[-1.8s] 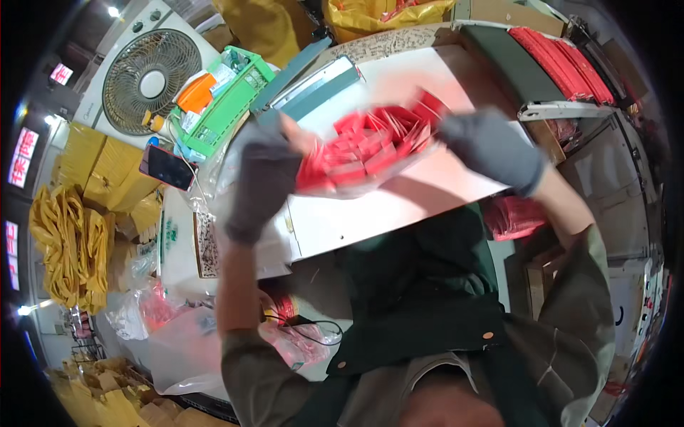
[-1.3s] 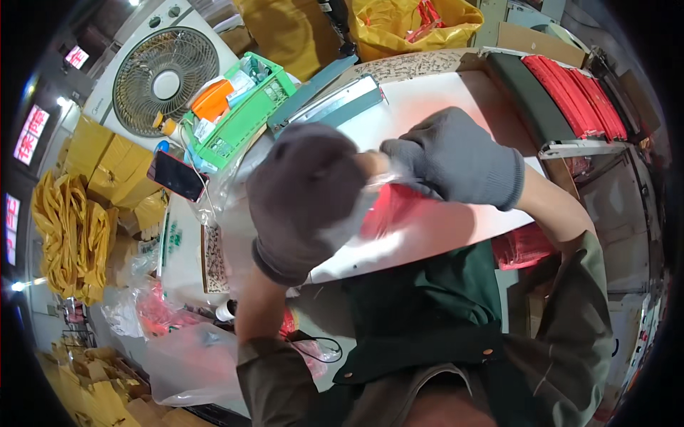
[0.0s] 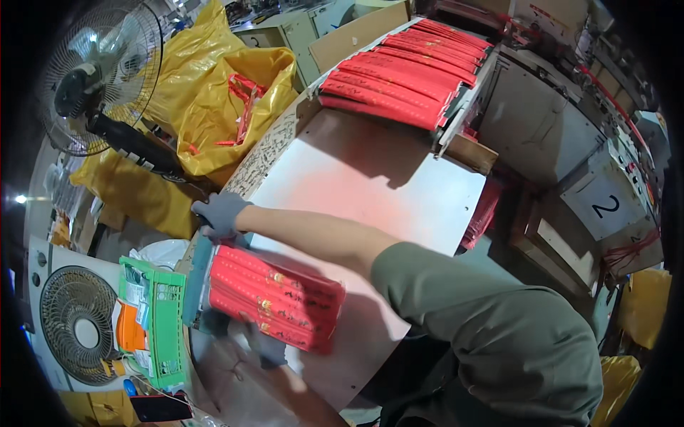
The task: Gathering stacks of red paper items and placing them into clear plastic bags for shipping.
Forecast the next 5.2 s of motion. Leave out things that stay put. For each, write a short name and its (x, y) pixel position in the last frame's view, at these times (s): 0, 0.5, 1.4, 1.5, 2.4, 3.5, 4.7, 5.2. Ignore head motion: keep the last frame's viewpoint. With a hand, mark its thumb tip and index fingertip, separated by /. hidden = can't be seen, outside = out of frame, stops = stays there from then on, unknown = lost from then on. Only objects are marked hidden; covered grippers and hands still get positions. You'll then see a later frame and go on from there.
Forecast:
clear bag of red paper sleeves: (275, 297) (271, 317) (280, 322) stops
bundle of red paper sleeves: (404, 75) (390, 88) (378, 106) (368, 129) (362, 265) (412, 352) (410, 364) (409, 365)
clear plastic bag: hidden hidden hidden hidden hidden hidden outside (262, 401)
left hand: (238, 317)/(250, 297) (299, 265)/(276, 250) (311, 207)/(291, 195) (305, 207)/(283, 199) (351, 262)/(337, 253) (426, 337)/(366, 307) outside (324, 406)/(313, 415)
right hand: (203, 234)/(200, 210) (378, 51)/(393, 40) (387, 91)/(400, 80) (374, 110)/(387, 94) (359, 254)/(346, 221) (404, 342)/(364, 333) (350, 356)/(343, 359) (348, 354)/(344, 356)

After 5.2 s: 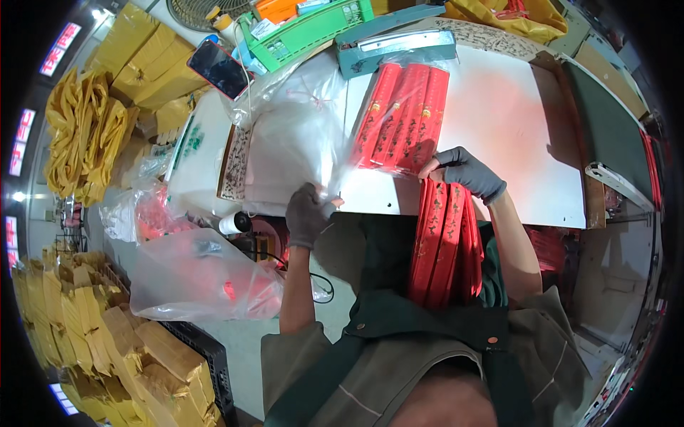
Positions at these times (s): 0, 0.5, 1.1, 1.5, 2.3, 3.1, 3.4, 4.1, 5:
teal heat sealer lever: (389, 21) (389, 21) (389, 21) (389, 21) (389, 21) (391, 17) (354, 33) (396, 25) (396, 25)
bundle of red paper sleeves: (445, 241) (443, 239) (444, 239) (460, 238) (598, 160) (453, 86) (401, 28) (407, 70) hidden
clear plastic bag: (305, 144) (304, 152) (325, 145) (347, 151) (515, 156) (445, 82) (398, 75) (358, 115) hidden
left hand: (334, 202)/(318, 199) (347, 213)/(331, 204) (388, 181)/(386, 181) (385, 151)/(384, 149) (376, 117)/(381, 107) (446, 104)/(439, 89) (384, 76)/(392, 79) (326, 106)/(302, 104) (573, 96)/(561, 86)
right hand: (432, 177)/(423, 177) (431, 176)/(423, 176) (417, 182)/(404, 170) (438, 182)/(429, 176) (538, 173)/(537, 147) (425, 6)/outside (404, 7)/(413, 2) (550, 47)/(555, 50) unknown

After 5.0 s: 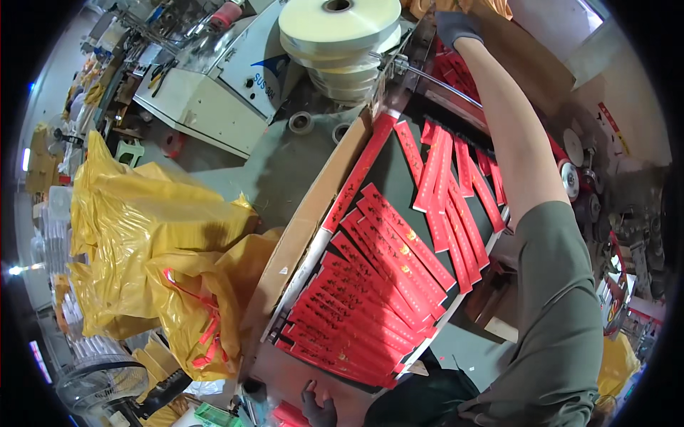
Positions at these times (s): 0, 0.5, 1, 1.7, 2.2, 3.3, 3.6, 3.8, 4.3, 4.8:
bundle of red paper sleeves: (379, 272) (379, 272) (412, 250) (383, 265) (380, 269) (382, 277) (358, 307) (331, 344) (329, 366) (334, 385)
single red paper sleeve: hidden hidden hidden (520, 260) (520, 260) (520, 260) (520, 260) (520, 260) (450, 292) (334, 378)
left hand: (328, 392)/(316, 382) (319, 359)/(313, 348) (367, 182)/(368, 158) (350, 330)/(345, 314) (352, 302)/(338, 291) (389, 285)/(333, 282) (371, 303)/(322, 301) (345, 352)/(312, 342) (320, 377)/(291, 382) (319, 395)/(297, 397)
right hand: (441, 22)/(443, 21) outside (476, 149)/(489, 128) (513, 143)/(541, 128) (509, 163)/(517, 152) (438, 247)/(443, 200) (365, 326)/(367, 293) (343, 364)/(339, 338) (461, 286)/(443, 274) (344, 385)/(328, 385)

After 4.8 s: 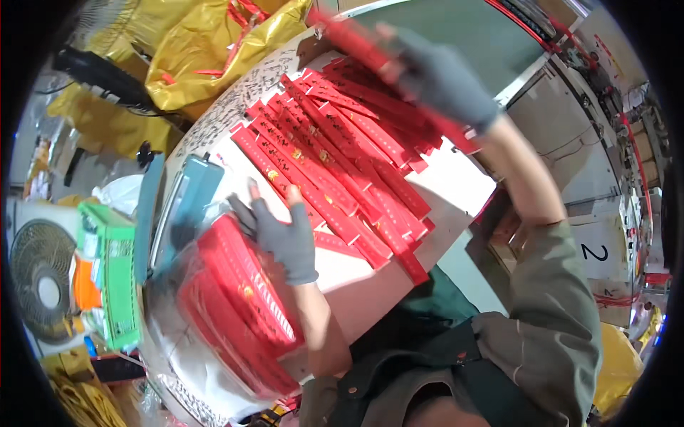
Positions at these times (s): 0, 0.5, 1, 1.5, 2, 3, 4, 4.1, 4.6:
bundle of red paper sleeves: (337, 171) (340, 174) (349, 150) (363, 288) (318, 264) (383, 352) (376, 352) (380, 348) (380, 366)
clear plastic bag: hidden hidden hidden hidden hidden (213, 382) (214, 384) (214, 368) (226, 395)
left hand: (296, 191)/(252, 184) (310, 184)/(284, 168) (262, 175)/(252, 170) (360, 300)/(351, 278) (361, 315)/(342, 290) (192, 385)/(185, 375) (203, 371)/(199, 370) (218, 371)/(211, 371) (263, 359)/(259, 354)
right hand: (406, 67)/(392, 32) (398, 296)/(383, 288) (344, 104)/(363, 89) (384, 292)/(371, 251) (396, 348)/(351, 234) (327, 331)/(324, 332) (321, 330)/(319, 332) (328, 322)/(325, 325) (311, 346)/(301, 341)

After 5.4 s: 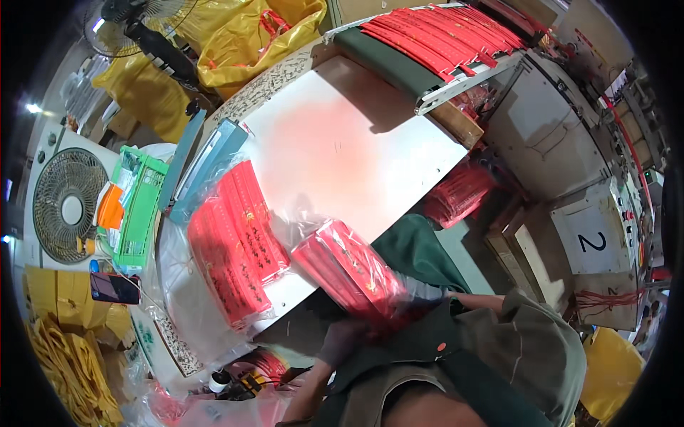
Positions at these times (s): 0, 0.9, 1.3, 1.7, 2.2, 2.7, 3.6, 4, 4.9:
bundle of red paper sleeves: (351, 272) (307, 208) (305, 205) (299, 212) (319, 210) (242, 181) (273, 204) (254, 197) (272, 205)
clear plastic bag: (340, 262) (296, 195) (294, 193) (290, 196) (304, 196) (247, 181) (260, 194) (250, 194) (269, 200)
thin bunch of red paper sleeves: (404, 51) (354, 69) (370, 241) (349, 227) hidden hidden hidden hidden hidden
bundle of red paper sleeves: (449, 37) (449, 37) (449, 37) (449, 37) (449, 37) (449, 37) (449, 37) (449, 37) (378, 75)
left hand: (374, 332)/(369, 326) (299, 236)/(304, 244) (296, 217)/(302, 224) (302, 222)/(306, 223) (337, 228)/(337, 230) (161, 125)/(166, 118) (244, 186)/(245, 178) (219, 184)/(221, 180) (297, 145)/(275, 127)
right hand: (385, 301)/(362, 266) (396, 103)/(394, 90) (414, 253)/(414, 238) (405, 236)/(402, 223) (341, 185)/(353, 175) (309, 42)/(316, 37) (194, 121)/(200, 88) (204, 126)/(210, 118) (416, 42)/(432, 29)

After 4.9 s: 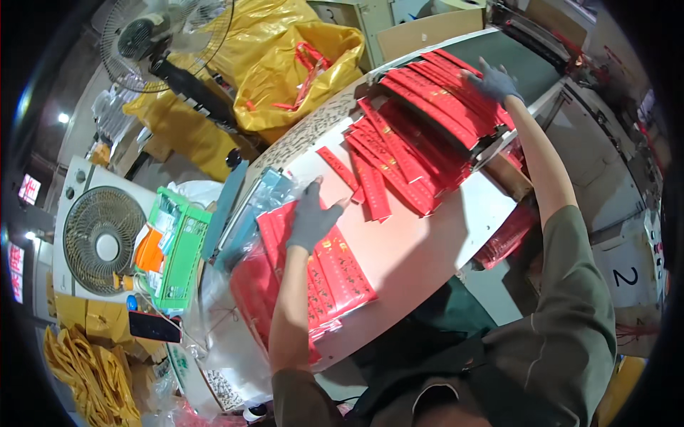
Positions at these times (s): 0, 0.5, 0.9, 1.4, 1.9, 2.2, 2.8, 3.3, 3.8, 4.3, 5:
bundle of red paper sleeves: (427, 128) (419, 156) (433, 198) (412, 246) (422, 265) (420, 350) (385, 363) (380, 371) (419, 370) (437, 365) (406, 369)
clear plastic bag: hidden hidden hidden hidden hidden hidden (248, 351) (236, 352) (251, 328) (301, 306) (282, 345)
left hand: (343, 199)/(319, 178) (346, 174)/(324, 169) (387, 204)/(367, 193) (421, 292)/(387, 246) (441, 296)/(365, 226) (416, 309)/(398, 282) (232, 347)/(227, 347) (199, 336)/(196, 336) (270, 340)/(273, 337) (323, 312)/(319, 306) (335, 316)/(330, 317)
right hand: (460, 80)/(473, 64) (377, 146)/(395, 126) (398, 200)/(413, 173) (423, 303)/(431, 213) (431, 315)/(421, 203) (395, 309)/(377, 298) (366, 303)/(366, 304) (362, 302)/(362, 302) (354, 314)/(340, 310) (367, 299)/(362, 300) (354, 311)/(340, 307)

